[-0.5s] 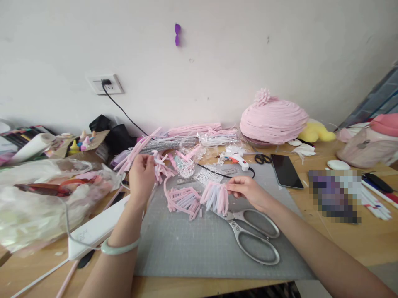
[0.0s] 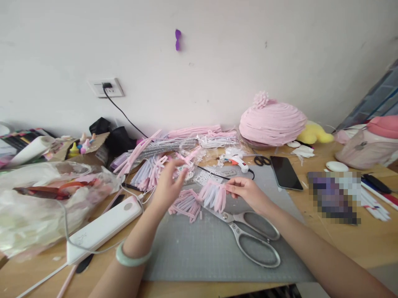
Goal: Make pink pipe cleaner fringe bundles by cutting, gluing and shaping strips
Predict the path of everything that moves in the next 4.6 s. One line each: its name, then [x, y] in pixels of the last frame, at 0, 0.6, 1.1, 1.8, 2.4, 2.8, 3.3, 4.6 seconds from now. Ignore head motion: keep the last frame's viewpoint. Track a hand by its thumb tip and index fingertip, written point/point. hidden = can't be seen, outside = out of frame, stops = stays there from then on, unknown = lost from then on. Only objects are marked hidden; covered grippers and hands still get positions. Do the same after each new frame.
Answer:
pink and lavender pipe cleaner fringe bundle: [213, 195] [213, 196] [213, 192] [212, 183] [206, 185] [204, 185] stops
left hand: [186, 170]/[187, 165] [216, 193]/[218, 194] [214, 193]/[219, 193] [206, 194]/[201, 166] [221, 190]/[221, 185] [219, 189]/[217, 188] [217, 188]/[216, 188] [218, 190]/[214, 190]
right hand: [224, 186]/[225, 190] [227, 183]/[227, 187] [225, 183]/[225, 190] [223, 185]/[225, 186] [219, 193]/[222, 191] [220, 194]/[219, 193] [220, 196]/[218, 197] [226, 192]/[219, 191]

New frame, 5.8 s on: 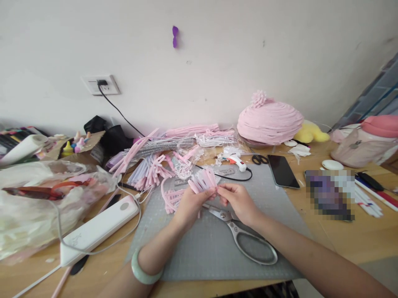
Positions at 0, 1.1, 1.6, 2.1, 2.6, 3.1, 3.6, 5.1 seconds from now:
pink and lavender pipe cleaner fringe bundle: [203, 182] [211, 180] [213, 176] [217, 178] [218, 182] [217, 180] [217, 179] [219, 183]
left hand: [216, 189]/[215, 189] [215, 190]/[212, 191] [211, 183]/[208, 190] [212, 186]/[211, 188] [218, 194]/[214, 201] [216, 189]/[212, 195] [213, 187]/[208, 189] [220, 197]/[217, 200]
right hand: [216, 188]/[218, 197] [219, 190]/[220, 199] [219, 188]/[220, 196] [218, 189]/[222, 199] [217, 194]/[225, 202] [217, 190]/[222, 198] [217, 188]/[224, 198] [216, 191]/[220, 198]

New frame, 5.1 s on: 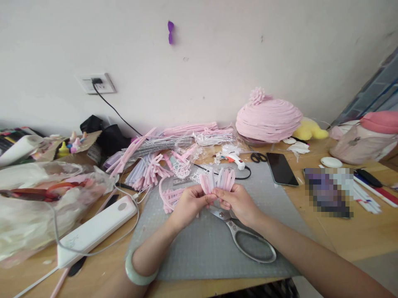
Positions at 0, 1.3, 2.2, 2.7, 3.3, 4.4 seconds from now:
pink and lavender pipe cleaner fringe bundle: [217, 181] [216, 186] [214, 196] [207, 177] [210, 178] [211, 182]
left hand: [218, 196]/[215, 198] [219, 196]/[215, 209] [224, 206]/[226, 208] [212, 185]/[211, 188] [210, 186]/[209, 191] [204, 180]/[204, 184]

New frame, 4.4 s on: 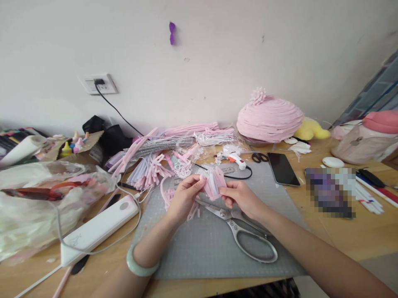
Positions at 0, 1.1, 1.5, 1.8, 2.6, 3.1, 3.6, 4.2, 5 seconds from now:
pink and lavender pipe cleaner fringe bundle: [213, 182] [213, 179] [200, 179] [200, 184] [195, 195] [201, 197] stops
large silver scissors: [239, 226] [239, 226] [237, 225] [237, 224] hidden hidden [210, 212] stops
left hand: [205, 180]/[205, 184] [211, 183]/[215, 182] [194, 171]/[195, 168] [196, 171]/[196, 179] [183, 167]/[184, 177] [190, 173]/[193, 182] stops
right hand: [217, 190]/[222, 197] [216, 184]/[219, 193] [242, 242]/[241, 225] [245, 232]/[247, 227] unknown

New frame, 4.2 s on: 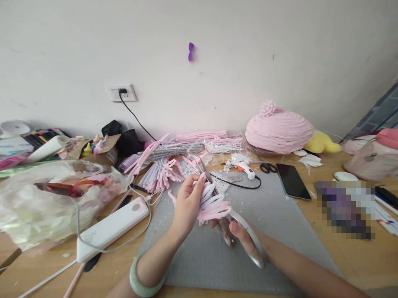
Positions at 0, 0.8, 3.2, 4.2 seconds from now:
pink and lavender pipe cleaner fringe bundle: [213, 203] [212, 203] [196, 175] [196, 176]
left hand: [206, 177]/[203, 187] [207, 178]/[205, 188] [202, 184]/[199, 193] [204, 185]/[202, 194]
right hand: [232, 222]/[217, 231] [231, 224]/[218, 232] [221, 231]/[211, 224] [226, 228]/[216, 232]

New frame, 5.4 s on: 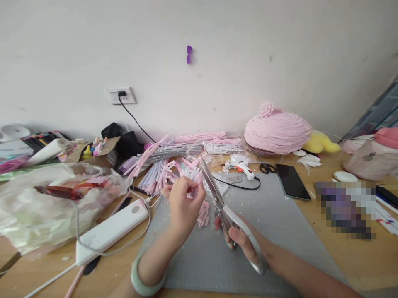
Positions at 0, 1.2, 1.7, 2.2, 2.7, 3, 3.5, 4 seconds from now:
pink and lavender pipe cleaner fringe bundle: [190, 175] [189, 172] [204, 177] [219, 198] [230, 193] [229, 193] [225, 192] [226, 189]
large silver scissors: [226, 214] [230, 208] [235, 205] [242, 213] stops
left hand: [197, 184]/[195, 192] [194, 184]/[196, 191] [195, 175]/[195, 182] [211, 190]/[212, 197] [220, 193]/[221, 200] [222, 193]/[224, 200] [223, 195]/[221, 203] [222, 196]/[219, 203]
right hand: [228, 229]/[220, 233] [222, 227]/[225, 224] [234, 207]/[240, 206] [217, 224]/[214, 208] [229, 198]/[227, 199] [228, 199]/[227, 199] [226, 204]/[223, 200] [226, 204]/[224, 206]

